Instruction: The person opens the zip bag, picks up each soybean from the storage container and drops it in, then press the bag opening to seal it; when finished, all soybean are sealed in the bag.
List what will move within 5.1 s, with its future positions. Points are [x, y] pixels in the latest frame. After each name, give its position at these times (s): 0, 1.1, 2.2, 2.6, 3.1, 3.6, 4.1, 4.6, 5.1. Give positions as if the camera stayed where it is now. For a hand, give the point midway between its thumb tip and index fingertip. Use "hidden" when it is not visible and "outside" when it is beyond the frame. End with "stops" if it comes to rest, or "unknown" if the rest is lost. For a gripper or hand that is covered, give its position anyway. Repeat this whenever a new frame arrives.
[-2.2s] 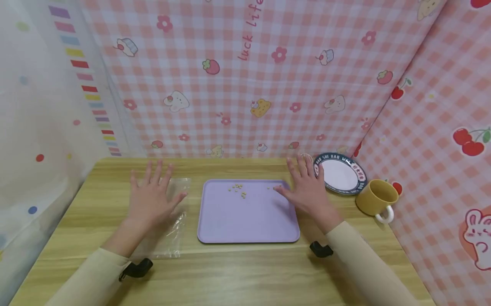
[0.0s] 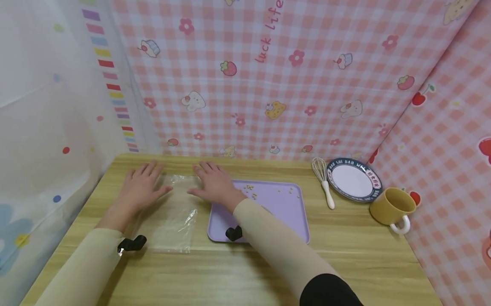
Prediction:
clear plastic zip bag: [169, 214] [170, 212] [176, 214] [177, 219] [176, 224] [175, 226] [171, 228] [169, 229] [172, 234]
left hand: [171, 175] [179, 177] [178, 175] [179, 181] [181, 187] [181, 189] [184, 193] [187, 193] [189, 196]
right hand: [193, 177] [194, 180] [195, 177] [199, 182] [199, 185] [198, 187] [195, 187] stops

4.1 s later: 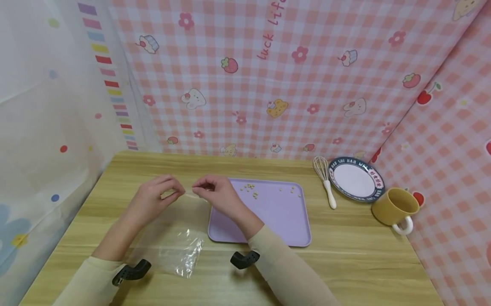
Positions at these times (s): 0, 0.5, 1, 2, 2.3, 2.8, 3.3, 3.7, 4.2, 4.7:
clear plastic zip bag: [171, 232] [169, 233] [173, 237] [173, 236] [172, 235] [173, 234] [170, 224] [171, 217] [174, 216] [175, 214]
right hand: [195, 187] [192, 190] [194, 191] [199, 188] [198, 189] [198, 189] [198, 192] [206, 188] [203, 190] [201, 191]

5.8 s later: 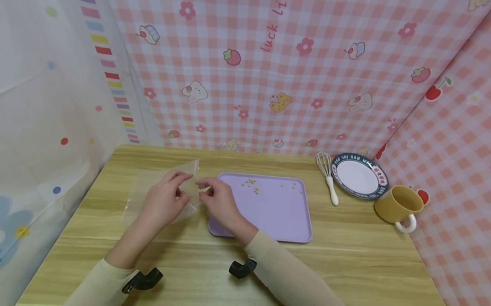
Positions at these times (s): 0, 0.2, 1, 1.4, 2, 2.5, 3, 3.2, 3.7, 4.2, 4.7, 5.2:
clear plastic zip bag: [162, 195] [164, 196] [168, 189] [170, 188] stops
left hand: [190, 183] [191, 184] [182, 180] [179, 178] [182, 180] [185, 181] [185, 181] [187, 181] stops
right hand: [199, 187] [199, 185] [199, 186] [199, 185] [201, 185] [199, 186] [201, 183] [208, 182] [246, 186] [281, 184] [291, 185] [291, 186]

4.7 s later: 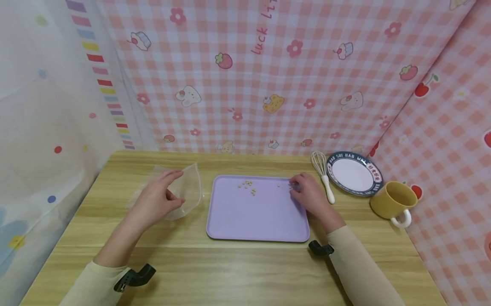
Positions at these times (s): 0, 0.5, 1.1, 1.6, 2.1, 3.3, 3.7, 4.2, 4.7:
small yellow soybean: [291, 188] [290, 186] [287, 186] [264, 179] [236, 179] hidden hidden hidden hidden
right hand: [287, 185] [287, 186] [284, 186] [262, 179] [235, 178] [191, 179] [205, 181] [251, 183] [277, 185]

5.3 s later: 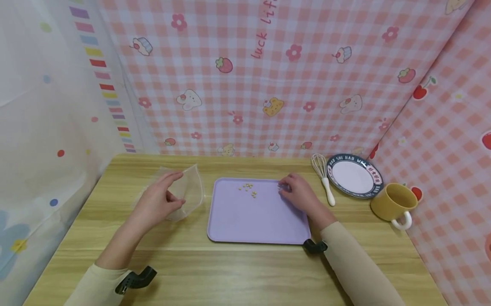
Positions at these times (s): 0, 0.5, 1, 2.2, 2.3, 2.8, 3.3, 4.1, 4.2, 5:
small yellow soybean: [279, 188] [279, 188] [277, 189] [239, 188] [232, 188] [207, 186] [194, 186] hidden hidden hidden
right hand: [276, 187] [276, 187] [275, 190] [239, 187] [233, 187] [209, 186] [196, 185] [195, 185] [197, 185] [259, 182]

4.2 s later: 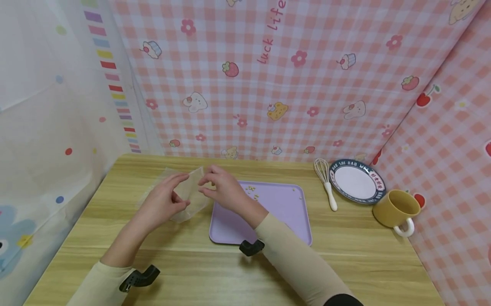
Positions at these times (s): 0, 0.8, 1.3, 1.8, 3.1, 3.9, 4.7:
small yellow soybean: [293, 190] [293, 190] [293, 190] [294, 188] [287, 187] [261, 188] [217, 192]
right hand: [200, 186] [262, 185] [291, 187] [291, 188] [285, 189] [259, 188] [217, 191]

